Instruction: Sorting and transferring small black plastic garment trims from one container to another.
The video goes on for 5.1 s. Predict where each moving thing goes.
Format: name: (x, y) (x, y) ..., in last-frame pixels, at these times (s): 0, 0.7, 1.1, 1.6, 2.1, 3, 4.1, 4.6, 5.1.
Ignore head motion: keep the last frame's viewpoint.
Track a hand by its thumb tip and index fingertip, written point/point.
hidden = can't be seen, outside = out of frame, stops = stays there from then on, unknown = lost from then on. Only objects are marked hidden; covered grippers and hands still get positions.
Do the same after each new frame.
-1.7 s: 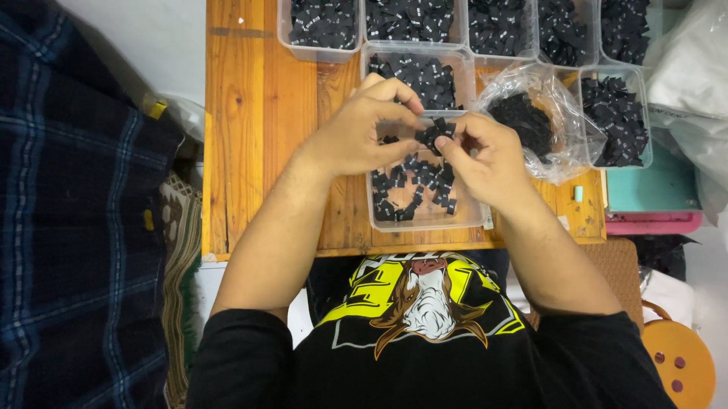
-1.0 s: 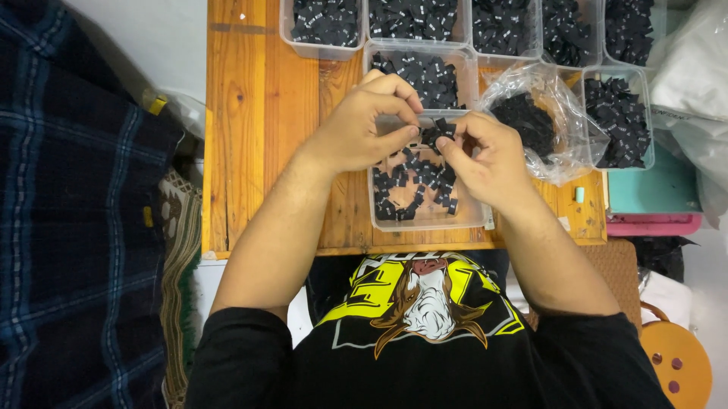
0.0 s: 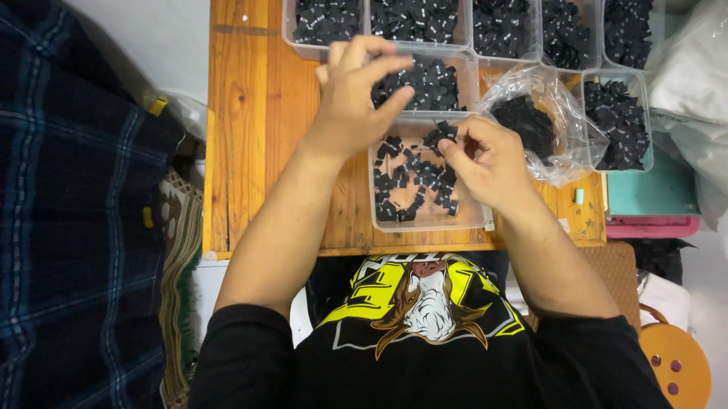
bunch of small black garment trims: (440, 135) (439, 131) (442, 132) (441, 128) (436, 132) (428, 145) (425, 134) (431, 122) hidden
left hand: (411, 89)/(413, 67) (424, 127)/(417, 133) (402, 85)/(404, 83) (438, 138)/(424, 135) (419, 126)/(412, 131) (419, 130)/(427, 135) (427, 126)/(417, 129) (408, 99)/(405, 112) (424, 144)/(400, 142)
right hand: (444, 142)/(460, 156) (444, 136)/(450, 147) (447, 137)/(462, 152) (442, 135)/(455, 148) (445, 139)/(452, 151) (433, 153)/(440, 161) (431, 138)/(429, 138) (438, 127)/(436, 130) (444, 87)/(441, 58)

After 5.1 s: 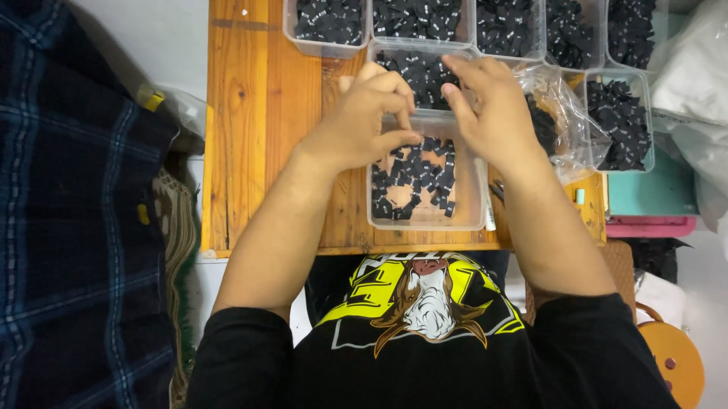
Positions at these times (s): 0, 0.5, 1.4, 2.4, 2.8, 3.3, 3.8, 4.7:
bunch of small black garment trims: hidden hidden (425, 141) (424, 116) (418, 112) hidden hidden hidden
left hand: (427, 144)/(403, 141) (416, 128)/(402, 138) (424, 139)/(421, 133) (425, 122)/(420, 118) (417, 113)/(416, 111) (403, 94)/(403, 102) (400, 108)/(402, 106) (423, 127)/(419, 134)
right hand: (448, 86)/(445, 57) (412, 195)/(399, 160) (430, 143)/(426, 145) (426, 126)/(430, 129) (422, 150)/(431, 138) (446, 95)/(442, 81) (426, 194)/(407, 176) (430, 139)/(441, 142)

